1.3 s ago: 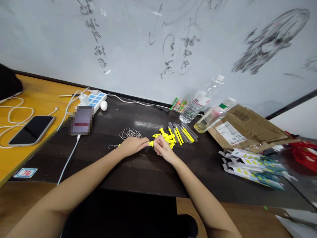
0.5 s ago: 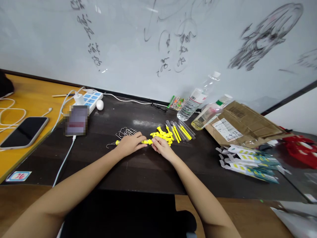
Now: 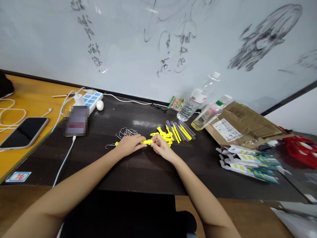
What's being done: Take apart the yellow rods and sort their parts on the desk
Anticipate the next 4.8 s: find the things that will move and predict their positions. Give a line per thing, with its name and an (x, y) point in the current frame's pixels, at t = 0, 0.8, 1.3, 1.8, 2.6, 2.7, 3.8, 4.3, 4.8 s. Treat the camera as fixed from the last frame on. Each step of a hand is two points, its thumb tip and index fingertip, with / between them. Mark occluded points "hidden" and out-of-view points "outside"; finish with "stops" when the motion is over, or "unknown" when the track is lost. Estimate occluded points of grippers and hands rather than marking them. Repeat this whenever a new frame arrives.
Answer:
right hand: (181, 139)/(183, 138) (181, 139)/(182, 138) (182, 136)/(185, 142) (183, 136)/(184, 138) (182, 138)/(183, 137) (182, 139)/(183, 137) (183, 137)/(183, 139) (182, 137)/(184, 141) (185, 133)/(185, 141)

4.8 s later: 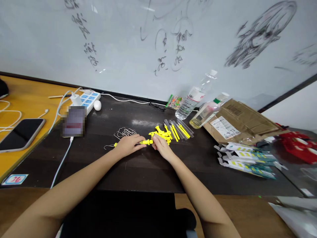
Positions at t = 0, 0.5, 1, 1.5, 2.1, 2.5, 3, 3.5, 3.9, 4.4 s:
right hand: (184, 133)/(184, 141) (180, 137)/(182, 138) (183, 133)/(182, 142) (180, 139)/(182, 136) (180, 137)/(181, 138) (181, 135)/(183, 144) (180, 137)/(181, 137) (181, 135)/(183, 141) (183, 134)/(181, 135) (182, 135)/(181, 135)

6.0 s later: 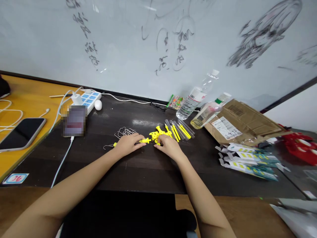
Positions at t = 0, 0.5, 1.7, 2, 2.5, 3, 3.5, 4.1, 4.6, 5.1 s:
yellow rod: (133, 143) (135, 143) (140, 143) (140, 142) (135, 141) (135, 142) (136, 140) (138, 143) stops
right hand: (186, 141)/(189, 140) (185, 133)/(183, 135) (182, 136)/(181, 132) (180, 139)/(180, 132) (177, 138)/(177, 139) (178, 139)/(178, 143) (179, 138)/(177, 141) (179, 138)/(182, 138) stops

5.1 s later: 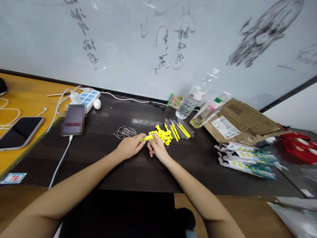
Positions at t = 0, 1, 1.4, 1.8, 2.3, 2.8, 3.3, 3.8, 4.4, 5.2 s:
yellow rod: (137, 142) (133, 145) (133, 145) (133, 144) (130, 142) (132, 146) (131, 148) (133, 142) (139, 135) (137, 134)
yellow end cap: (149, 138) (148, 140) (148, 139) (148, 138) (144, 136) (147, 145) (146, 146) (148, 140) (153, 131) (143, 142)
clear plastic tube: hidden hidden hidden hidden hidden (141, 146) (141, 146) (141, 141) (138, 136) (133, 136)
metal wire hook: hidden hidden hidden (151, 136) (148, 139) (145, 135) (130, 129) hidden hidden hidden
left hand: (174, 138)/(175, 134) (176, 139)/(180, 130) (177, 138)/(179, 131) (176, 138)/(178, 130) (173, 136)/(174, 126) (175, 143)/(174, 139) (174, 143)/(177, 138) (175, 138)/(176, 133) (172, 134)/(173, 128) (169, 130)/(171, 126)
right hand: (179, 135)/(180, 136) (178, 135)/(179, 135) (178, 135)/(178, 133) (177, 135)/(179, 134) (175, 138)/(176, 136) (177, 131)/(174, 129) (166, 124)/(160, 121) (186, 119)/(178, 124) (186, 125)/(185, 126) (173, 141)/(174, 138)

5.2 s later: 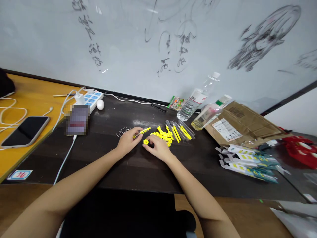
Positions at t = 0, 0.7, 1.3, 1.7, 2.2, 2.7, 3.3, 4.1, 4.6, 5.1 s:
yellow end cap: (146, 142) (146, 144) (146, 144) (146, 144) (146, 144) (146, 144) (146, 144) (156, 135) (160, 132) (154, 128)
right hand: (175, 142)/(176, 139) (185, 129)/(184, 127) (185, 129)/(185, 130) (193, 125)/(192, 127) (196, 130)/(196, 131) (195, 133)/(194, 132) (185, 135)/(183, 133) (186, 133)/(185, 129) (191, 129)/(188, 124) (187, 126)/(184, 124)

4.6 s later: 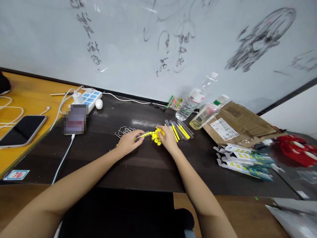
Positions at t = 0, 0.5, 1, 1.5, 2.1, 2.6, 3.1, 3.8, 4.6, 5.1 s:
yellow rod: (142, 136) (142, 135) (142, 135) (141, 136) (143, 138) (146, 135) (146, 136) (145, 138) (139, 142) (136, 144)
yellow end cap: (159, 131) (153, 127) (152, 126) (154, 127) (150, 127) stops
clear plastic tube: (139, 137) (139, 137) (139, 136) (138, 138) (143, 138) (153, 132) (154, 131) (159, 129) (166, 124) (172, 123)
left hand: (173, 134)/(175, 130) (173, 134)/(175, 131) (173, 134)/(175, 130) (173, 134)/(175, 131) (173, 136)/(176, 127) (175, 135)/(178, 133) (176, 135)/(178, 133) (176, 137)/(179, 135) (175, 131)/(178, 130) (178, 134)/(177, 137)
right hand: (190, 128)/(186, 123) (186, 125)/(183, 123) (185, 122)/(182, 119) (184, 122)/(184, 122) (178, 133)/(180, 130) (189, 126)/(190, 126) (191, 125)/(191, 124) (193, 122)/(191, 124) (193, 123)/(189, 122) (207, 118)/(201, 120)

